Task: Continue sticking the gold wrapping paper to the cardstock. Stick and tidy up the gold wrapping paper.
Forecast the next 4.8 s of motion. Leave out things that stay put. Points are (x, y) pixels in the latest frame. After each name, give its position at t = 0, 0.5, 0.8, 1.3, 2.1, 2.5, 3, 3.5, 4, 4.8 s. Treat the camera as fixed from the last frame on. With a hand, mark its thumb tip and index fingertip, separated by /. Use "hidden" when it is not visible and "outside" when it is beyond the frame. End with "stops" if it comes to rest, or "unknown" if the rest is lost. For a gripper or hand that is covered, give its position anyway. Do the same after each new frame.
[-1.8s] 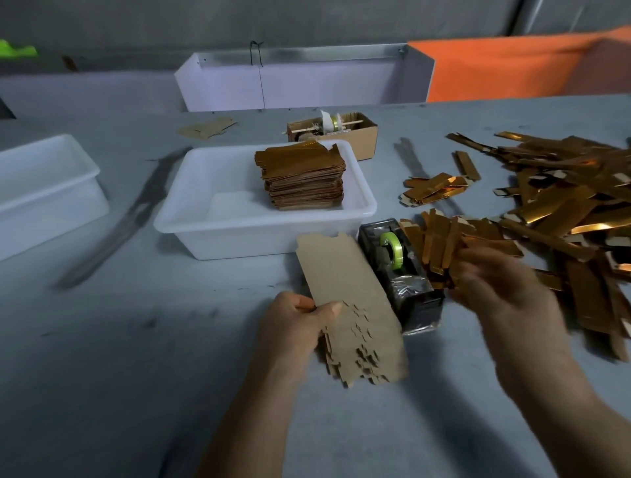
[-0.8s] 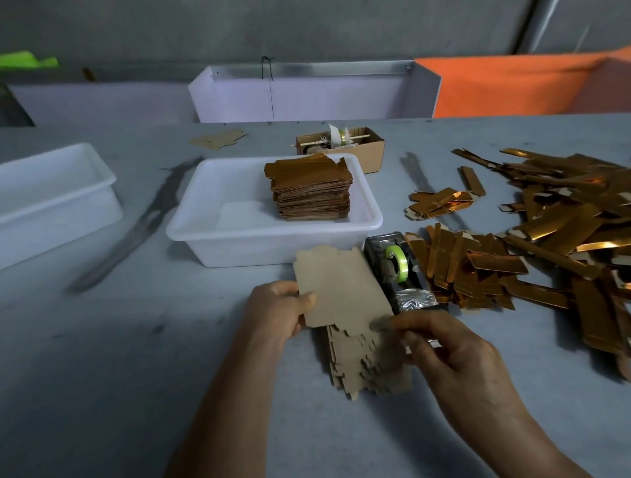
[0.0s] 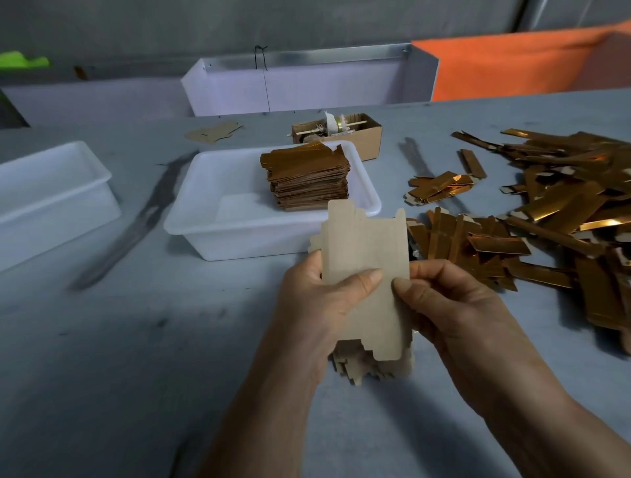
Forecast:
gold foil cardstock box blank: (367, 281) (376, 285) (384, 283) (394, 288) (409, 312) (427, 301) (439, 305) (422, 301) (431, 282) (405, 282)
left hand: (380, 270)/(366, 256) (381, 271)/(376, 262) (392, 268)/(382, 257) (402, 272)/(393, 262) (409, 286)/(404, 260) (423, 279)/(428, 272) (439, 281)/(436, 276) (411, 271)/(418, 266) (394, 261)/(402, 257) (428, 270)/(410, 258)
right hand: (406, 292)/(394, 284) (403, 280)/(408, 282) (412, 282)/(417, 285) (424, 288)/(428, 291) (420, 296)/(402, 277) (441, 278)/(423, 272) (454, 279)/(429, 266) (450, 277)/(424, 258) (458, 281)/(444, 255) (455, 288)/(438, 277)

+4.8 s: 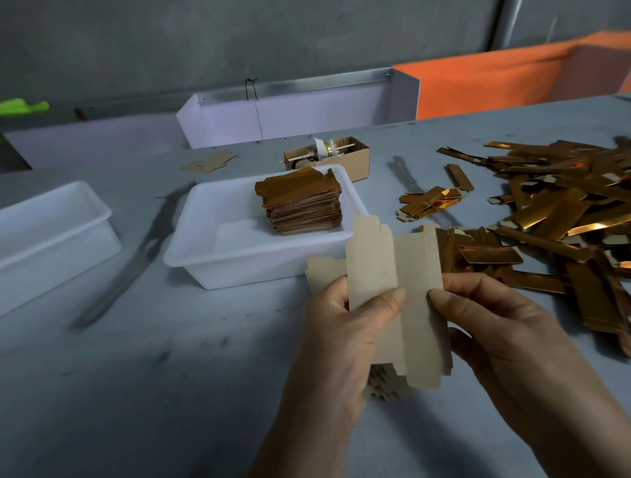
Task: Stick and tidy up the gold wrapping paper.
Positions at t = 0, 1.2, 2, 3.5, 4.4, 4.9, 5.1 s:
gold foil cardstock box blank: (398, 301) (418, 330) (416, 321) (372, 311) (376, 307) (394, 331) (401, 336)
left hand: (418, 288)/(401, 277) (409, 301)/(402, 294) (410, 316)/(407, 314) (378, 289)/(380, 286) (391, 294)/(406, 310) (399, 310)/(404, 291) (399, 306)/(397, 291)
right hand: (445, 305)/(428, 295) (414, 300)/(395, 287) (431, 290)/(409, 271) (391, 324)/(399, 300) (392, 341)/(387, 300) (407, 309)/(382, 296) (408, 309)/(390, 305)

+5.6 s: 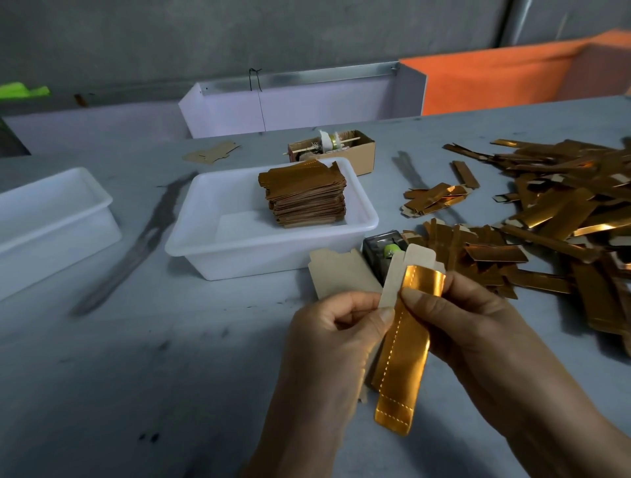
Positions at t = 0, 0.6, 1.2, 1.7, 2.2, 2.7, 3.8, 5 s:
gold foil cardstock box blank: (407, 337) (423, 302) (425, 336) (407, 330) (370, 328) (391, 325) (426, 310) (442, 313)
left hand: (388, 304)/(392, 293) (403, 363)/(394, 364) (407, 334)/(404, 363) (399, 324)/(402, 329) (359, 323)/(364, 320) (384, 321)/(386, 316) (413, 295)/(419, 293) (431, 304)/(433, 299)
right hand: (415, 302)/(394, 289) (401, 304)/(388, 303) (424, 284)/(410, 295) (411, 281)/(398, 286) (438, 301)/(434, 303) (419, 295)/(419, 304) (438, 308)/(439, 321) (493, 315)/(468, 307)

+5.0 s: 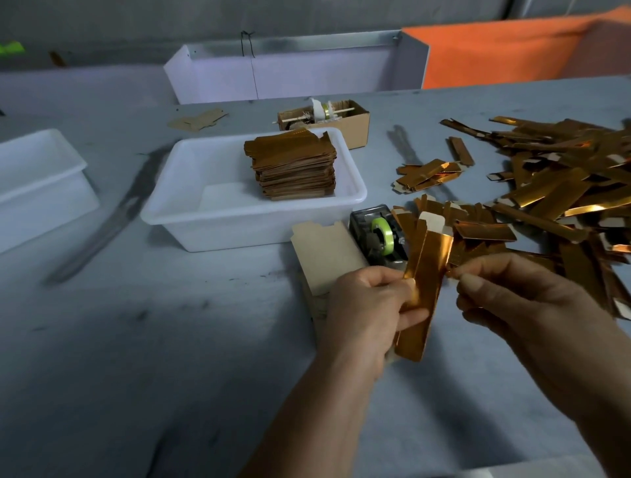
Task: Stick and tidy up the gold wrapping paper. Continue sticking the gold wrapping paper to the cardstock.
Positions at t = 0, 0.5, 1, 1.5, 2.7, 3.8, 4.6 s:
gold foil cardstock box blank: (425, 288) (420, 298) (415, 297) (417, 259) (478, 218) (479, 204) (479, 204)
gold foil cardstock box blank: (328, 256) (328, 256) (328, 256) (328, 256) (328, 256) (363, 222) (371, 237)
left hand: (414, 278)/(417, 274) (412, 283)/(420, 278) (411, 280)/(423, 285) (401, 275)/(411, 286) (328, 259)/(300, 279) (341, 260)/(333, 259) (335, 250)/(340, 259)
right hand: (475, 288)/(451, 280) (419, 285)/(430, 243) (406, 281)/(425, 257) (396, 281)/(423, 256) (478, 209)/(479, 201) (392, 257)/(374, 240) (415, 268)/(389, 260)

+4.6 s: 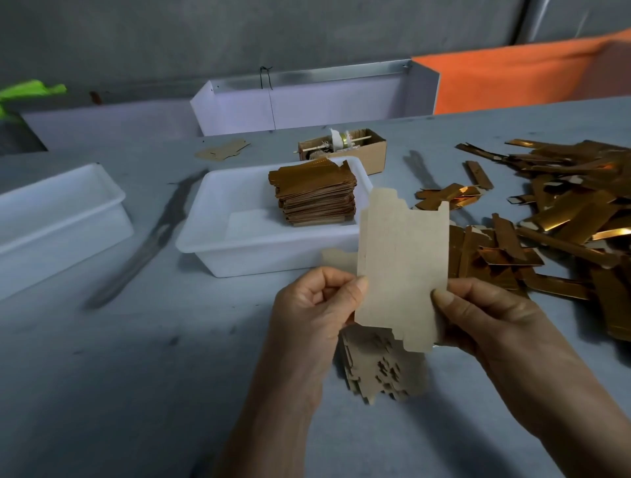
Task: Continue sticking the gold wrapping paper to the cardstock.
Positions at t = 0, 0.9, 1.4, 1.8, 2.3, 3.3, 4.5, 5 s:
gold foil cardstock box blank: (402, 270) (387, 285) (372, 304) (371, 298) (411, 325) (430, 320) (387, 318) (405, 313)
left hand: (364, 280)/(369, 290) (351, 279)/(341, 260) (376, 293)/(374, 289) (389, 295)/(392, 288) (419, 305)/(423, 310) (420, 359)/(427, 334) (374, 313)/(380, 315) (391, 307)/(398, 307)
right hand: (445, 300)/(419, 292) (412, 258)/(412, 266) (403, 296)/(406, 303) (390, 312)/(388, 307) (422, 302)/(409, 281) (417, 308)/(409, 302) (429, 295)/(433, 307) (448, 285)/(440, 293)

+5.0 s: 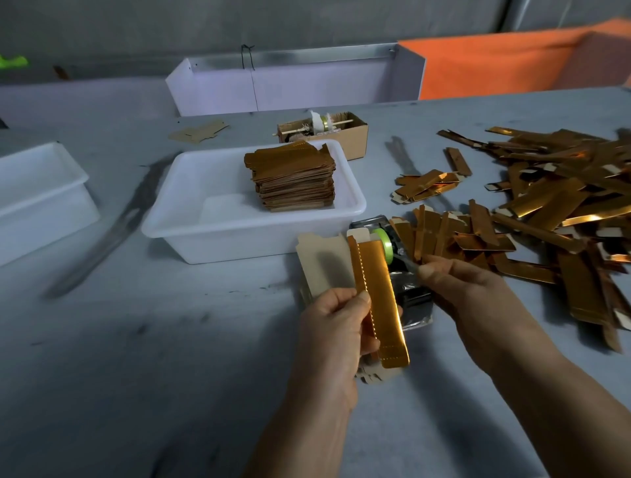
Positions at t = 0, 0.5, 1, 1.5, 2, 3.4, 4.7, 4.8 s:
gold foil cardstock box blank: (378, 298) (414, 289) (417, 293) (405, 300) (406, 301) (408, 283) (494, 237) (484, 235)
left hand: (363, 292)/(371, 292) (403, 278)/(410, 286) (404, 276)/(409, 279) (400, 294)/(402, 293) (399, 295)/(412, 293) (388, 291)/(401, 296) (325, 284)/(312, 313) (321, 288)/(315, 303)
right hand: (421, 270)/(413, 278) (417, 293)/(422, 306) (425, 306)/(424, 304) (446, 302)/(418, 298) (400, 289)/(419, 263) (404, 306)/(381, 292) (499, 205)/(514, 213) (479, 215)/(501, 214)

